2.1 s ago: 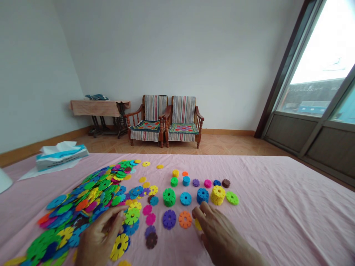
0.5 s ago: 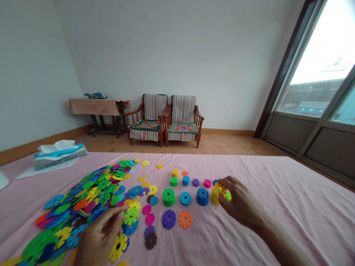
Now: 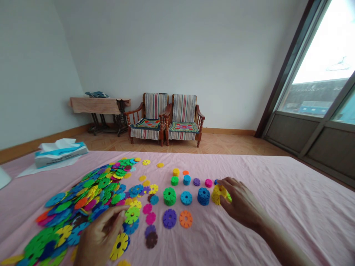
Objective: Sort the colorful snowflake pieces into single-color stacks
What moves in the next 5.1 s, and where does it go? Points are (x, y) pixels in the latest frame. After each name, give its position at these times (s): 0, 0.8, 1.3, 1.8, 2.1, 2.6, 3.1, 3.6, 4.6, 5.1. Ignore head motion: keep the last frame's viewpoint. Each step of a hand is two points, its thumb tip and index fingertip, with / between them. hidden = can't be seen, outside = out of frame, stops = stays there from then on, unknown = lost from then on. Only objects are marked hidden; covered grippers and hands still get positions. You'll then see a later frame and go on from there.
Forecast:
large yellow snowflake disc: (119, 245) (118, 246) (119, 245) (158, 244) (179, 246) (223, 216) (224, 216) stops
large yellow snowflake disc: hidden hidden hidden hidden (125, 245) (125, 245) (125, 245) (125, 245) (124, 246) (164, 242)
left hand: (125, 216)/(126, 211) (120, 238)/(126, 235) (114, 255)/(126, 232) (147, 253)/(162, 235) (170, 258)/(184, 228) (133, 216)/(133, 207) (128, 210)/(129, 205) (127, 209)/(130, 206) (119, 252)/(121, 246) (164, 243)/(166, 223)
right hand: (225, 195)/(217, 185) (196, 244)/(185, 239) (195, 242)/(187, 243) (185, 254)/(181, 248) (179, 248)/(184, 245) (228, 215)/(226, 214) (229, 214)/(230, 216) (221, 208)/(227, 219) (200, 231)/(206, 243) outside/(176, 232)

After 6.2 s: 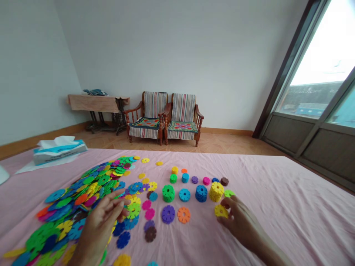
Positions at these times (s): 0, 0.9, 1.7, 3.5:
large yellow snowflake disc: (135, 202) (135, 202) hidden (184, 252)
left hand: (128, 201)/(124, 191) (122, 198)/(122, 193) (126, 214)/(145, 203) (156, 223)/(156, 216)
right hand: (223, 216)/(221, 211) (218, 215)/(220, 220) (205, 234)/(204, 241) (197, 229)/(191, 234)

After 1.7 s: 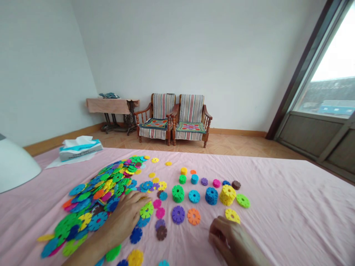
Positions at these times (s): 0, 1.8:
left hand: (139, 210)/(156, 201) (167, 221)/(166, 215)
right hand: (216, 237)/(215, 244) (208, 231)/(202, 235)

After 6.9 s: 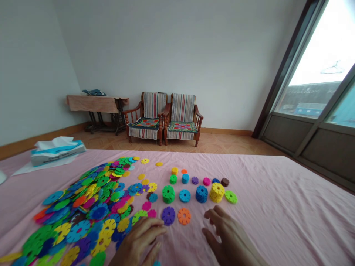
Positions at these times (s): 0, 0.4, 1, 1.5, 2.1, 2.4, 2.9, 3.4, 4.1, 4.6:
stack of purple snowflake discs: (168, 216) (170, 217) (171, 218) (172, 227) stops
large orange snowflake disc: (184, 216) (183, 217) (184, 218) (186, 223) stops
large blue snowflake disc: (135, 189) (135, 189) (135, 189) (135, 189) (136, 188) (136, 184) (175, 211) (178, 219) (189, 199) (201, 186)
left hand: (160, 241)/(170, 230) (164, 225)/(176, 210) (169, 226)/(181, 211) (173, 239)/(184, 223) (140, 190)/(143, 183) (140, 186)/(141, 177) (171, 220)/(179, 195) (173, 225)/(182, 202) (161, 226)/(164, 200) (146, 219)/(150, 200)
right hand: (210, 228)/(205, 218) (189, 221)/(180, 216) (189, 227)/(182, 222) (189, 231)/(182, 219) (188, 217)/(184, 211) (190, 218)/(185, 212) (185, 209)/(183, 208) (176, 231)/(177, 212) (189, 210)/(186, 196) (203, 192)/(199, 183)

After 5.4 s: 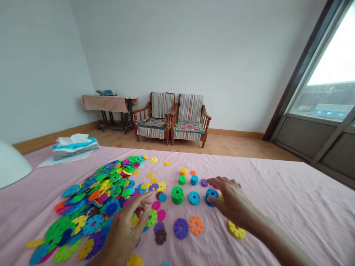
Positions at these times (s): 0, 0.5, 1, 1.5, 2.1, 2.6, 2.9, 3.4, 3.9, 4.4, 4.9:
large yellow snowflake disc: (237, 228) (237, 228) (237, 228) (236, 230) (240, 239) stops
stack of purple snowflake discs: (181, 228) (181, 228) (180, 234) (181, 238) stops
large orange snowflake disc: (196, 225) (196, 226) (197, 238) (198, 244) stops
small yellow snowflake disc: (143, 189) (143, 189) (143, 189) (143, 189) (143, 189) (143, 189) (142, 189) (142, 188) (164, 192) (198, 237) (208, 208)
left hand: (149, 209)/(153, 196) (167, 232)/(181, 226) (178, 244)/(191, 235) (179, 251)/(195, 236) (182, 256)/(194, 242) (167, 223)/(177, 218) (145, 191)/(152, 189) (143, 189)/(148, 187) (163, 196)/(164, 191) (196, 237)/(195, 220) (169, 221)/(168, 213)
right hand: (213, 198)/(206, 185) (202, 235)/(190, 226) (204, 252)/(190, 239) (233, 233)/(222, 227) (242, 240)/(232, 239) (208, 236)/(206, 242) (206, 231)/(209, 247) (207, 231)/(207, 244) (206, 234)/(204, 238) (200, 249)/(198, 227) (206, 214)/(205, 204)

